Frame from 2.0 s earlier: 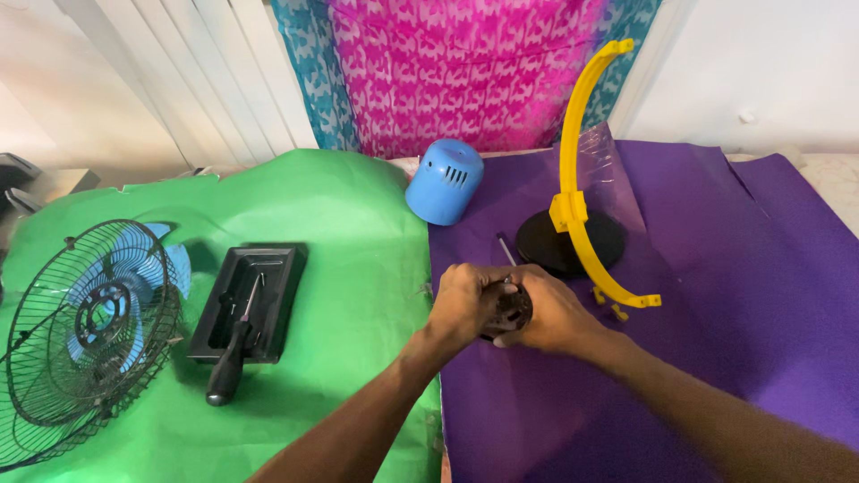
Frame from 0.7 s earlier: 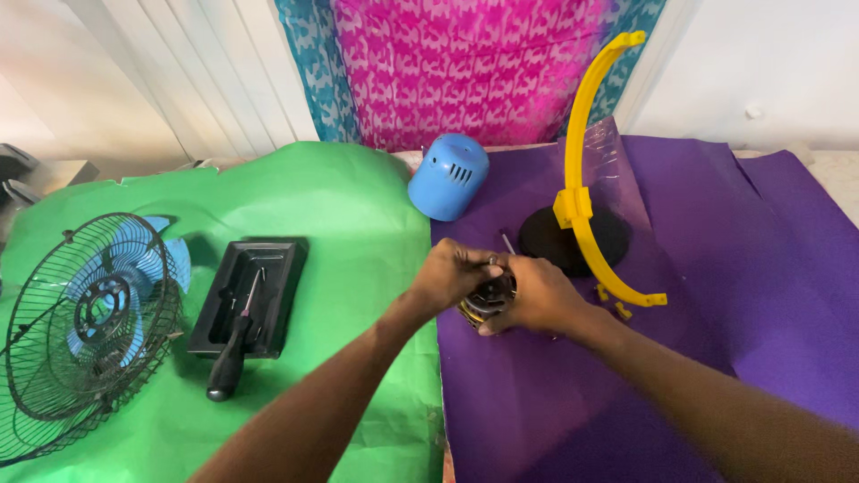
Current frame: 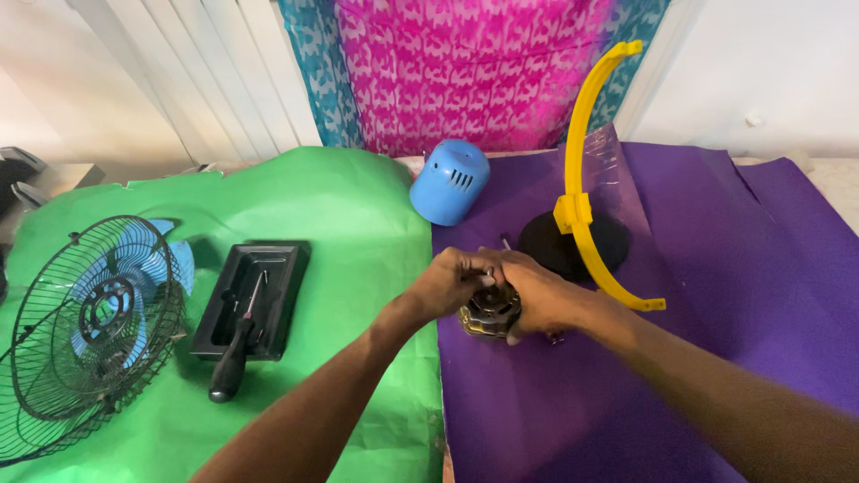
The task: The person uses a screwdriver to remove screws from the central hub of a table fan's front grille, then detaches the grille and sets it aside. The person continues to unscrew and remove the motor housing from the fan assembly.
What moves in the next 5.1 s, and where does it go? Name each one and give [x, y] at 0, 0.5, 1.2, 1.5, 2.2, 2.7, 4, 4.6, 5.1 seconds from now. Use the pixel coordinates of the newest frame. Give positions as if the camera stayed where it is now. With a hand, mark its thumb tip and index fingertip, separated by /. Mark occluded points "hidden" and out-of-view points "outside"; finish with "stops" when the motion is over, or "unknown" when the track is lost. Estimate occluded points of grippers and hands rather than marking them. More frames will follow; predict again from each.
metal fan motor with shaft: [490, 309] [497, 304] [500, 305] [497, 302] [498, 304] [504, 311] [508, 321] [499, 324] [500, 321]
left hand: [496, 282]/[501, 286] [500, 284]/[497, 272] [504, 276]/[510, 271] [498, 277]/[499, 271] [504, 277]/[510, 271] [501, 292]/[509, 280] [523, 315]/[510, 271] [514, 324]/[513, 298] [509, 356]/[521, 290]
right hand: [507, 342]/[474, 259] [483, 324]/[507, 268] [500, 335]/[511, 295] [488, 315]/[510, 270] [492, 330]/[503, 285] [504, 350]/[493, 249] [502, 290]/[516, 286] [497, 298]/[504, 285] [501, 300]/[507, 299]

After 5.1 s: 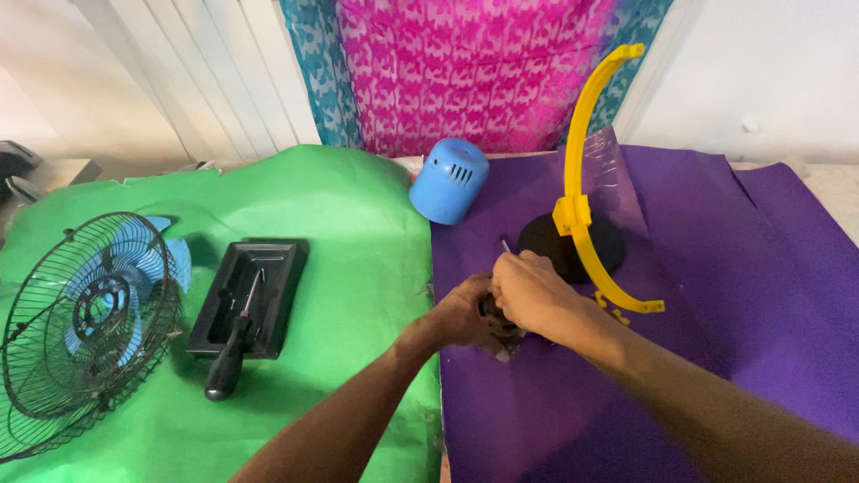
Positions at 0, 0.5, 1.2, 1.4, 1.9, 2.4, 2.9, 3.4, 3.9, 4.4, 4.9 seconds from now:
left hand: [507, 355]/[518, 290] [536, 346]/[496, 268] [484, 349]/[500, 314] [516, 354]/[515, 305] [526, 354]/[509, 294] [516, 346]/[518, 289] [513, 368]/[508, 300] [519, 365]/[510, 310] [515, 339]/[517, 289] [497, 340]/[502, 285] [492, 309]/[507, 269]
right hand: [500, 300]/[505, 299] [496, 295]/[516, 293] [501, 307]/[489, 296] [489, 298]/[509, 303] [511, 299]/[516, 303] [502, 305]/[514, 299] [505, 302]/[510, 296] [503, 303]/[510, 302] [498, 293]/[506, 285] [508, 293]/[512, 287] [497, 295]/[491, 283]

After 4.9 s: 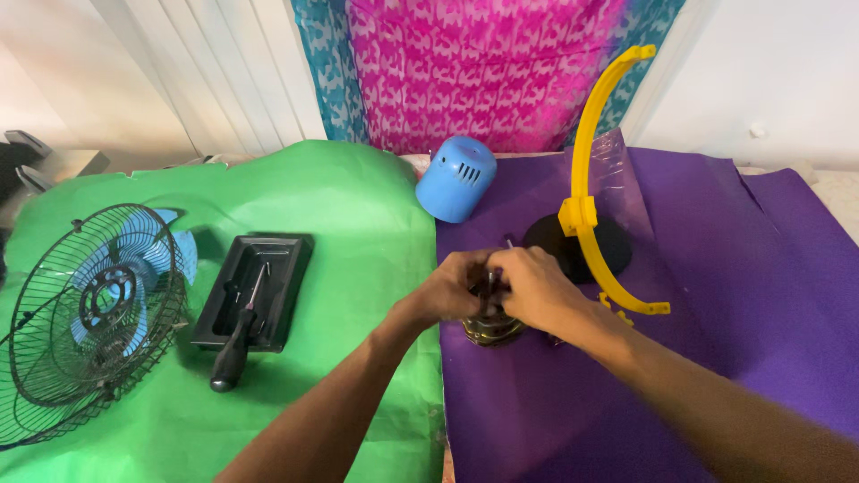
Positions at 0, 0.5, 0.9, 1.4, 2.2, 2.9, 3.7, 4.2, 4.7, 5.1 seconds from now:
metal fan motor with shaft: [493, 311] [494, 308] [511, 317] [496, 310] [497, 313] [503, 315] [506, 317] [495, 307] stops
left hand: [497, 308]/[513, 268] [495, 279]/[503, 267] [525, 290]/[524, 280] [504, 282]/[508, 272] [505, 291]/[512, 281] [515, 291]/[516, 283] [507, 290]/[504, 282] stops
right hand: [503, 294]/[497, 282] [494, 336]/[495, 270] [496, 335]/[522, 285] [495, 336]/[493, 280] [491, 350]/[488, 287] [488, 355]/[498, 285] [488, 336]/[509, 289] [476, 344]/[510, 276] [485, 349]/[501, 278] [485, 345]/[496, 283]

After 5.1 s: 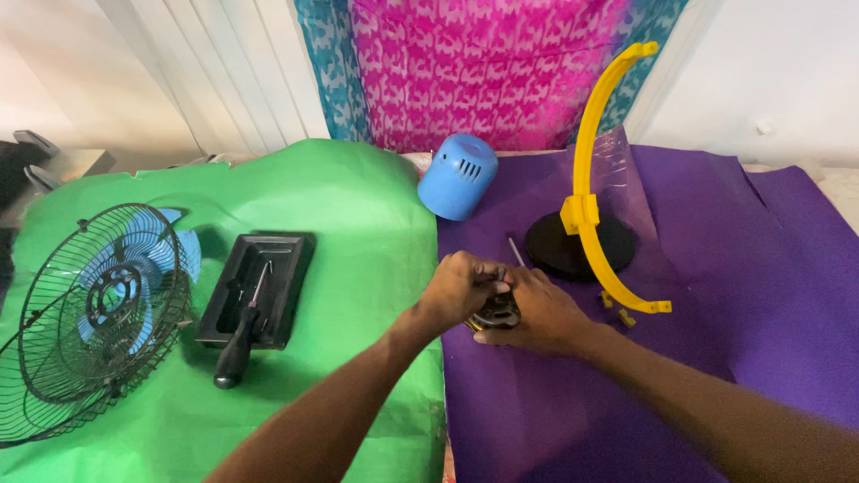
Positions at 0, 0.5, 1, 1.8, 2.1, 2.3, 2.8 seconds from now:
metal fan motor with shaft: [494, 306] [506, 313] [495, 308] [490, 304] [477, 287] [477, 297] [485, 296]
left hand: [505, 287]/[508, 279] [509, 290]/[513, 277] [504, 283]/[503, 274] [512, 299]/[471, 274] [449, 262]/[483, 271] [455, 271]/[482, 279] [491, 275]/[470, 273]
right hand: [484, 341]/[494, 279] [491, 343]/[520, 273] [476, 340]/[509, 276] [540, 333]/[555, 266] [518, 298]/[512, 275] [501, 306]/[499, 286] [513, 324]/[528, 274]

